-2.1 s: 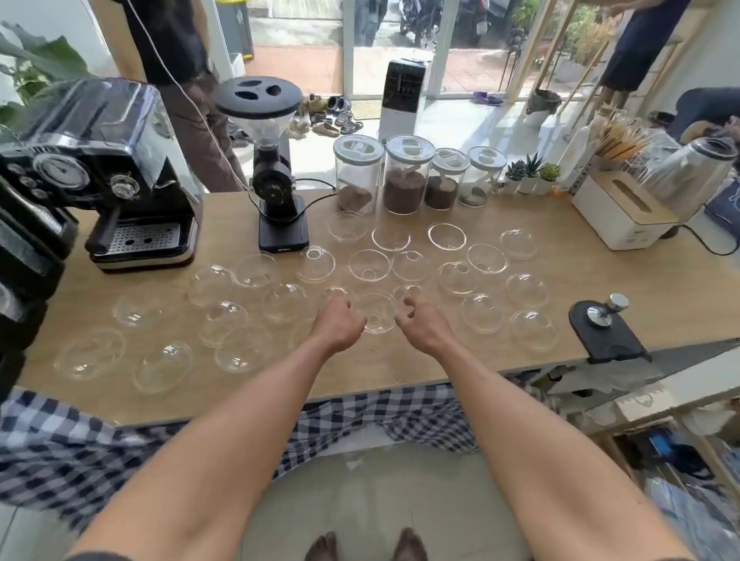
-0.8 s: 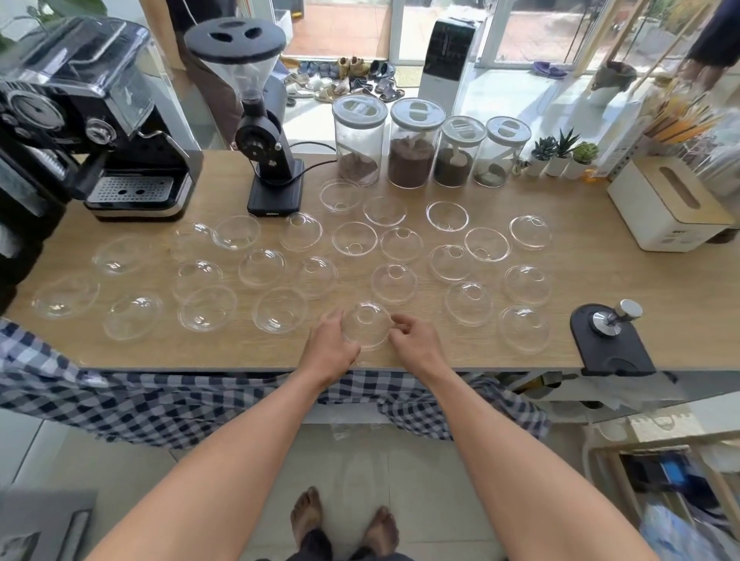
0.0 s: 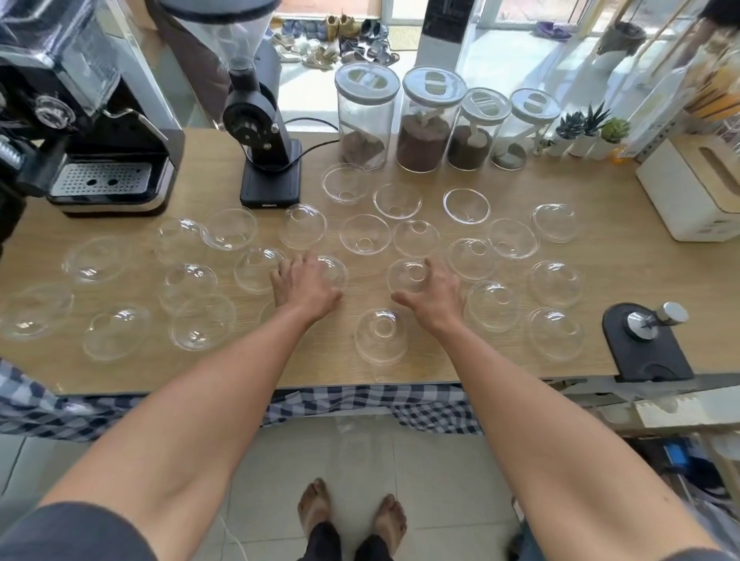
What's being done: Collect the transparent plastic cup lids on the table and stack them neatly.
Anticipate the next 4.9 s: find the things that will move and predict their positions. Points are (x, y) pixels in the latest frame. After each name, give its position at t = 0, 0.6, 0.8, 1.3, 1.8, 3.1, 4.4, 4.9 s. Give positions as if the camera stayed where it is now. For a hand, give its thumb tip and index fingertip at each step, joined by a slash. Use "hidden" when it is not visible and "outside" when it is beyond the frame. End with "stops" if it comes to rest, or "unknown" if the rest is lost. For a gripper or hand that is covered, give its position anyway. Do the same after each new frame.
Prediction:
clear plastic dome lid: (408, 278) (382, 329) (380, 328) hidden hidden hidden hidden hidden
clear plastic dome lid: (327, 274) (352, 262) (356, 280) (392, 320) (393, 335) hidden hidden hidden
clear plastic dome lid: (494, 305) (494, 305) (494, 305) (494, 305) (495, 302) (437, 306) hidden hidden
clear plastic dome lid: (416, 238) (416, 238) (416, 238) (416, 238) (416, 238) (422, 239) (388, 332) hidden
left hand: (342, 289)/(313, 255) (371, 288)/(330, 240) (373, 307)/(340, 257) (407, 355)/(379, 295) (422, 313)/(392, 277) (428, 265)/(418, 216) (404, 372)/(378, 305) (355, 336)/(367, 340)
right hand: (391, 293)/(420, 268) (368, 359)/(397, 305) (368, 359)/(397, 303) (451, 331)/(468, 293) (481, 312)/(509, 285) (424, 321)/(461, 286) (426, 332)/(426, 310) (409, 327)/(397, 323)

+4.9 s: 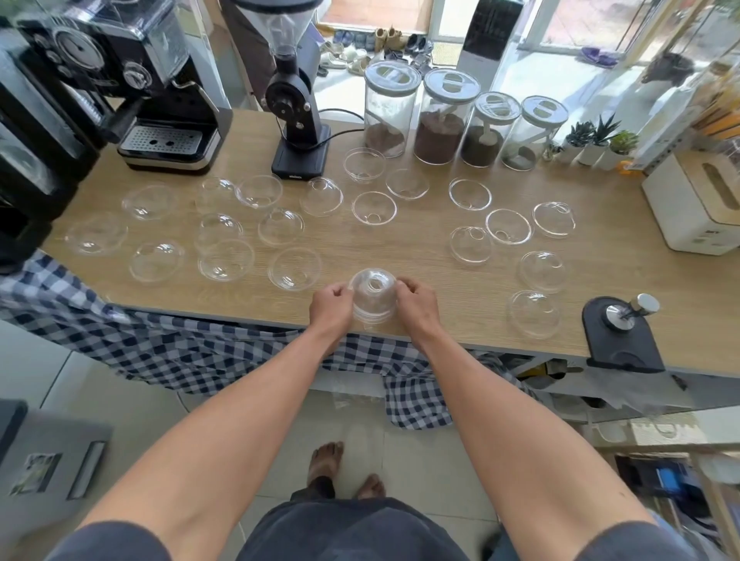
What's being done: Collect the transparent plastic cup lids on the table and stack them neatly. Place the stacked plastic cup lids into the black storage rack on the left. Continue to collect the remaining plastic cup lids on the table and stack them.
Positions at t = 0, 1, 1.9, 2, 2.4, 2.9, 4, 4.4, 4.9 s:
clear plastic dome lid: (373, 294) (189, 170) outside outside outside outside (8, 228) stops
left hand: (351, 287)/(360, 292) (154, 183)/(168, 172) outside outside outside outside outside (17, 136)/(19, 129) (217, 216)/(218, 209)
right hand: (399, 285)/(389, 282) (213, 158)/(186, 145) outside outside outside (26, 226)/(10, 220) (41, 152)/(31, 148) (141, 170)/(126, 165) (290, 224)/(289, 221)

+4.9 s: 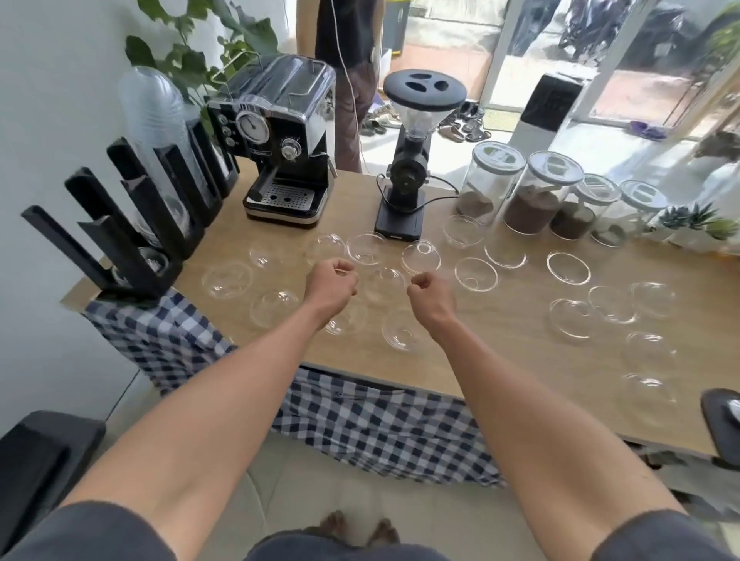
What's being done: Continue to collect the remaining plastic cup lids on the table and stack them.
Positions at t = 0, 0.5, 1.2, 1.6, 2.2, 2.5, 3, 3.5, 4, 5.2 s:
clear plastic dome lid: (405, 330) (405, 330) (435, 329) stops
clear plastic dome lid: (385, 285) (385, 285) (385, 285) (385, 285) (383, 281) (403, 278) (433, 323) hidden hidden hidden
clear plastic dome lid: (345, 317) (345, 317) (345, 317) (345, 317) (348, 317) (365, 325) (383, 300) (429, 293) (442, 325) hidden
left hand: (352, 277)/(354, 271) (380, 330)/(388, 331) (431, 334)/(422, 315) (385, 298)/(381, 291) (357, 321)/(323, 296) (345, 314)/(342, 313) (378, 270)/(374, 269) (450, 305)/(415, 267) (457, 351)/(437, 303) (435, 274)/(420, 246)
right hand: (412, 288)/(409, 284) (437, 328)/(432, 318) (455, 334)/(457, 319) (443, 296)/(442, 281) (375, 295)/(397, 261) (391, 289)/(417, 264) (421, 338)/(452, 311) (463, 333)/(490, 314) (493, 319)/(504, 304) (492, 289)/(496, 269)

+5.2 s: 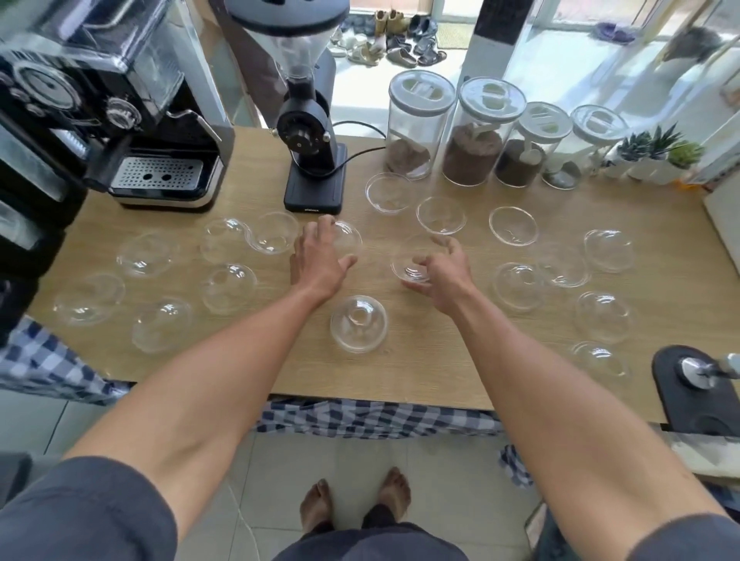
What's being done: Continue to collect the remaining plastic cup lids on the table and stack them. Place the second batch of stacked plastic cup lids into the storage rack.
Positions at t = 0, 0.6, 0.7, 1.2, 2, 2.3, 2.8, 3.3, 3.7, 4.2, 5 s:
clear plastic dome lid: (358, 324) (358, 324) (358, 324) (358, 324) (359, 326) (357, 322) (275, 251) outside outside outside outside
clear plastic dome lid: (340, 241) (308, 253) (304, 256) (319, 285) hidden hidden hidden hidden hidden hidden hidden
clear plastic dome lid: (415, 261) (371, 291) (359, 309) (350, 328) hidden hidden hidden hidden hidden hidden hidden
left hand: (354, 256)/(332, 224) (325, 268)/(299, 231) (321, 271)/(295, 234) (335, 309)/(307, 257) (350, 324)/(323, 302) (335, 344)/(330, 319) (240, 273)/(236, 255) outside outside outside outside
right hand: (422, 266)/(427, 240) (353, 305)/(380, 264) (339, 329)/(365, 283) (348, 345)/(390, 290) (388, 323)/(389, 306) (366, 327)/(376, 309) (292, 264)/(280, 241) outside outside outside outside

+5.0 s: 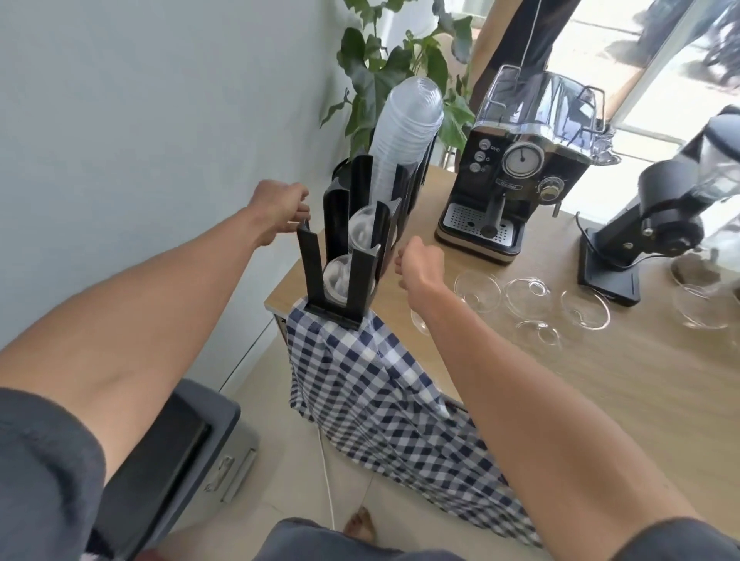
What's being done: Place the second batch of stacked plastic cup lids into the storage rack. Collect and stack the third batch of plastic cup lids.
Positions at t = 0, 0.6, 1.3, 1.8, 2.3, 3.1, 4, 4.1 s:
clear plastic dome lid: (473, 356) (473, 356) (477, 356) (551, 352) (619, 392) (615, 403) stops
clear plastic dome lid: (478, 290) (478, 290) (478, 290) (478, 290) (478, 290) (478, 290) (462, 267) (461, 265)
left hand: (302, 193)/(308, 202) (471, 229)/(470, 217) (471, 376)/(467, 343) (564, 347)/(547, 334) (610, 402)/(603, 377) (535, 350)/(513, 322) (481, 285)/(451, 235) (483, 285)/(458, 238)
right hand: (414, 249)/(398, 256) (524, 249)/(512, 244) (526, 382)/(507, 352) (609, 372)/(593, 336) (678, 432)/(661, 398) (594, 377)/(576, 345) (517, 343)/(558, 319) (518, 344)/(558, 320)

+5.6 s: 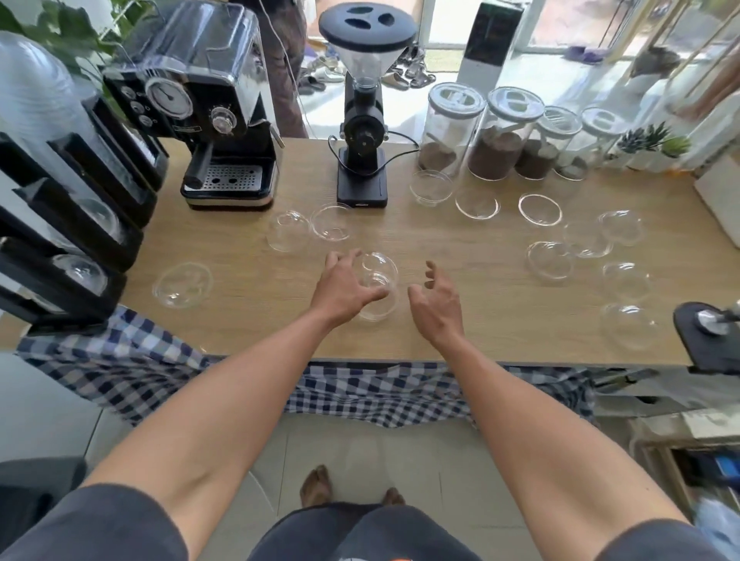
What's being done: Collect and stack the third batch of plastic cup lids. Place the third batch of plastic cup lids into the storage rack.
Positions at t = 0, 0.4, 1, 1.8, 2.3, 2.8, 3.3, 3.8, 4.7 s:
clear plastic dome lid: (375, 300) (375, 300) (375, 300) (375, 300) (375, 300) (375, 300) (374, 298) (375, 298) (354, 280)
clear plastic dome lid: (376, 272) (380, 288) hidden hidden hidden hidden hidden hidden hidden
clear plastic dome lid: (288, 231) (288, 231) (292, 229) (313, 229) (352, 244) (376, 281) hidden hidden hidden
clear plastic dome lid: (334, 222) (334, 222) (328, 221) (372, 220) (375, 286) hidden hidden hidden hidden
left hand: (392, 289)/(361, 250) (397, 305)/(362, 264) (303, 244)/(276, 198) (326, 244)/(303, 207) (368, 264)/(340, 220) (390, 305)/(365, 259) (374, 290)/(339, 272) (353, 303)/(353, 289) (338, 286)/(332, 279)
right hand: (412, 286)/(429, 261) (413, 275)/(419, 257) (313, 243)/(331, 188) (341, 226)/(380, 202) (352, 307)/(389, 271) (413, 312)/(431, 272) (407, 286)/(409, 271) (407, 296)/(398, 286) (382, 276)/(378, 267)

